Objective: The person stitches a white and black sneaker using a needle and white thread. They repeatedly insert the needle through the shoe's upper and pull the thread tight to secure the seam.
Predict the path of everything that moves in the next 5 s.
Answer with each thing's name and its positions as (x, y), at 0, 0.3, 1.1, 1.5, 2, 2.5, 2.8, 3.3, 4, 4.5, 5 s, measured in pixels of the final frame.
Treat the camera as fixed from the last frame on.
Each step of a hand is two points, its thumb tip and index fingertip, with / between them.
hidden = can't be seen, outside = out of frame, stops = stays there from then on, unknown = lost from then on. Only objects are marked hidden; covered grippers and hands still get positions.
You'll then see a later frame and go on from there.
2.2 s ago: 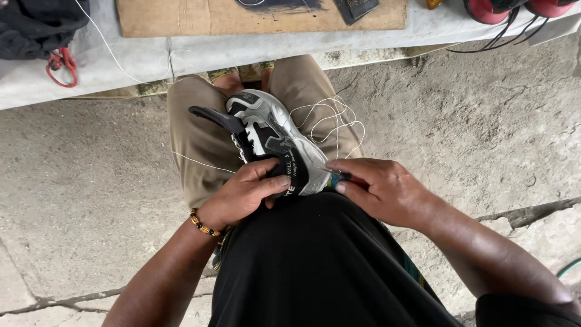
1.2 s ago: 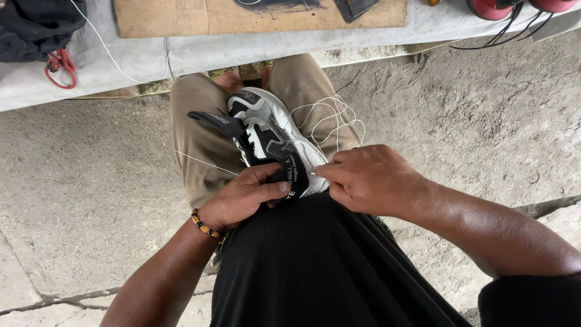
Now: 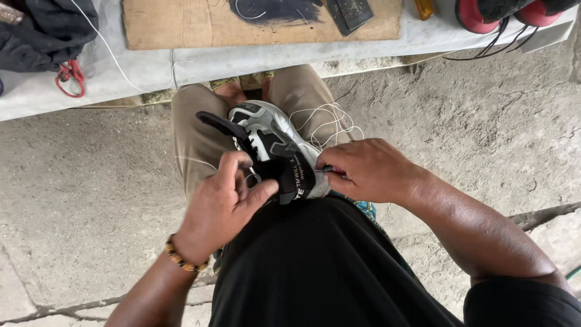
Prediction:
black, white and gray sneaker: (277, 151) (274, 151) (274, 151) (273, 152) (275, 149) (275, 149) (277, 149) (277, 149) (277, 149) (274, 138) (303, 174)
red-handled stitching awl: (330, 170) (330, 170) (326, 171) (324, 169) (325, 170) (336, 169) (345, 160) (341, 169) (337, 166) (365, 177) (368, 157)
white thread: (327, 125) (325, 125) (324, 126) (323, 126) (327, 125) (327, 125) (329, 127) (328, 126) (328, 129) (332, 131) (337, 132)
left hand: (274, 186)/(249, 166) (227, 183)/(230, 184) (241, 188)/(240, 187) (237, 192)/(239, 187) (282, 173)/(294, 166) (291, 176)/(300, 169) (288, 174)/(289, 165) (228, 158)/(228, 149) (235, 160)/(230, 145) (309, 183)/(317, 160) (333, 125)/(327, 127)
right hand: (325, 175)/(331, 167) (325, 176)/(325, 168) (322, 176)/(322, 166) (322, 177)/(327, 167) (320, 177)/(324, 164) (319, 177)/(345, 166) (319, 184)/(339, 156) (335, 176)/(322, 165) (339, 164)/(333, 158) (361, 172)/(343, 175) (345, 161)/(346, 158)

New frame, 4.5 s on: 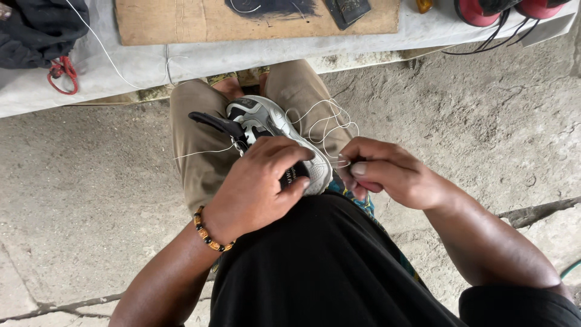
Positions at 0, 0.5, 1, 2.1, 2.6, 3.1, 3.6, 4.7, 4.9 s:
black, white and gray sneaker: (270, 134) (297, 172) (297, 172) (297, 172) (297, 172) (297, 172) (297, 172) (276, 148) (274, 147)
red-handled stitching awl: (361, 174) (365, 154) (372, 131) (341, 144) (366, 117) (380, 110) (332, 157) (340, 169) (341, 170)
white thread: (329, 127) (333, 128) (332, 138) (319, 118) (343, 98) (319, 104) stops
left hand: (306, 180)/(313, 157) (328, 121)/(322, 124) (325, 170)/(328, 146) (327, 97)/(322, 90) (337, 128)/(335, 117) (268, 168)/(263, 160) (260, 169)/(257, 170) (257, 163)/(252, 143) (239, 154)/(230, 142)
right hand: (358, 169)/(340, 172) (342, 158)/(343, 155) (346, 144)/(337, 136) (317, 153)/(311, 149) (344, 126)/(336, 118) (364, 111)/(373, 79) (319, 156)/(320, 158) (327, 147)/(325, 159) (328, 148)/(326, 160)

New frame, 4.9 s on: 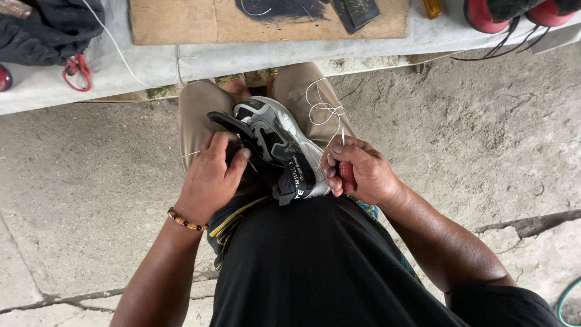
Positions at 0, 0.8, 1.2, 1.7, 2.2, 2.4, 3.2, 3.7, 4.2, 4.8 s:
red-handled stitching awl: (346, 172) (345, 172) (340, 169) (364, 144) (358, 184) (355, 183) (346, 179) (337, 174) (329, 170) (348, 160)
left hand: (245, 154)/(237, 141) (259, 173)/(258, 161) (254, 161)/(233, 165) (302, 197)/(295, 182) (307, 186)/(307, 185) (304, 185)/(307, 184) (306, 185)/(307, 185) (306, 186)/(304, 184) (309, 186)/(309, 181) (264, 149)/(255, 140)
right hand: (334, 150)/(332, 162) (332, 150)/(330, 162) (325, 156)/(329, 172) (349, 145)/(343, 137) (346, 189)/(336, 168) (346, 185)/(335, 167) (348, 177)/(334, 168) (336, 182)/(338, 178) (332, 180)/(331, 168) (337, 168)/(334, 157)

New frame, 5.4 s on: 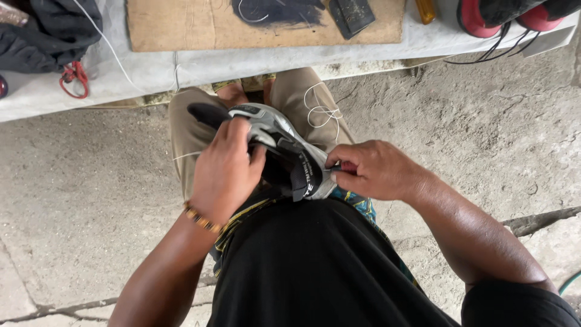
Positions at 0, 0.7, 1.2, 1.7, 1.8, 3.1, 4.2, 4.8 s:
black, white and gray sneaker: (283, 151) (277, 152) (277, 150) (277, 148) (277, 148) (280, 152) (275, 157) (268, 184)
red-handled stitching awl: (343, 167) (342, 169) (330, 171) (331, 172) (333, 172) (336, 165) (356, 181) (346, 161)
white thread: (322, 114) (322, 114) (322, 113) (322, 113) (322, 113) (320, 114) (322, 121) (305, 127)
left hand: (259, 150)/(248, 138) (232, 186)/(228, 177) (278, 181)/(289, 175) (283, 179)/(303, 173) (283, 180)/(302, 172) (226, 152)/(214, 159) (286, 198)/(283, 173) (308, 168)/(304, 169)

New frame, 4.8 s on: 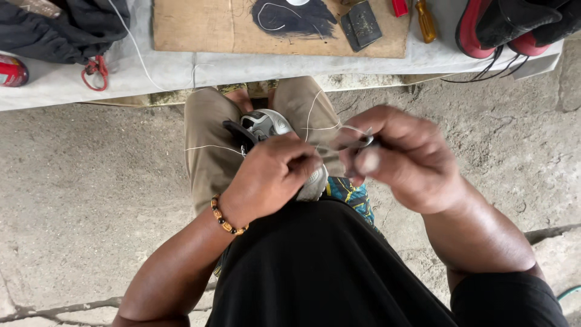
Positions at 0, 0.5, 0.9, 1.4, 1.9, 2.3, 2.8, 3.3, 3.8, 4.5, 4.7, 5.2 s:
black, white and gray sneaker: (271, 129) (271, 129) (271, 129) (271, 129) (271, 129) (271, 129) (271, 129) (271, 129) (271, 129) (271, 129) (284, 157) (283, 156)
red-handled stitching awl: (367, 147) (337, 139) (370, 127) (344, 134) (344, 136) (365, 107) (369, 115) (345, 142) (341, 148) (348, 167) (340, 176) (339, 175)
white thread: (320, 124) (308, 109) (338, 110) (309, 115) (314, 123) (317, 110) (320, 129) (328, 123) (301, 131) (304, 154) (304, 160) (309, 153)
left hand: (321, 161)/(318, 162) (300, 126)/(293, 106) (320, 131)/(322, 121) (283, 116)/(285, 109) (278, 116)/(270, 98) (313, 130)/(315, 127) (314, 166)/(317, 134) (339, 87)/(336, 86) (302, 82)/(301, 77) (253, 148)/(263, 141) (272, 174)/(269, 159) (254, 161)/(247, 158)
right hand: (362, 161)/(345, 142) (316, 149)/(311, 150) (335, 130)/(327, 107) (319, 145)/(315, 138) (321, 149)/(317, 143) (337, 115)/(335, 94) (346, 128)/(340, 115) (323, 149)/(321, 134) (330, 148)/(331, 151) (327, 174)/(313, 156) (328, 183)/(339, 176) (331, 148)/(324, 162)

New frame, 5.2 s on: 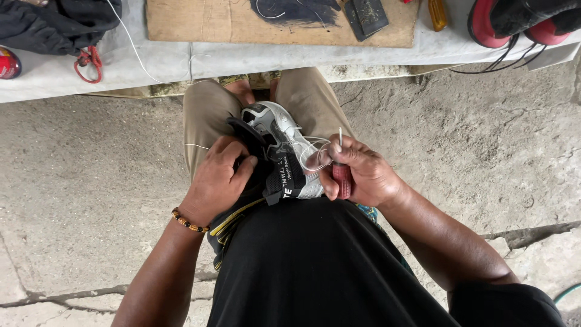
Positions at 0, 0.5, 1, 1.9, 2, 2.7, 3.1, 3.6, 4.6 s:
red-handled stitching awl: (341, 175) (375, 125) (344, 162) (327, 170) (332, 170) (352, 179) (351, 181) (336, 177) (345, 165)
white thread: (310, 151) (328, 120) (324, 127) (333, 130) stops
left hand: (254, 158)/(247, 155) (237, 164)/(231, 166) (258, 181)/(262, 168) (238, 159)/(215, 166) (250, 166)/(230, 164) (300, 185)/(299, 176) (295, 186)/(295, 174) (300, 188)/(296, 173) (255, 179)/(249, 171)
right hand: (334, 146)/(326, 161) (366, 128)/(371, 114) (331, 162)/(337, 178) (298, 179)/(323, 168) (309, 182)/(326, 172) (343, 181)/(332, 164) (343, 182)/(329, 168) (343, 182)/(332, 177) (340, 171)/(334, 162)

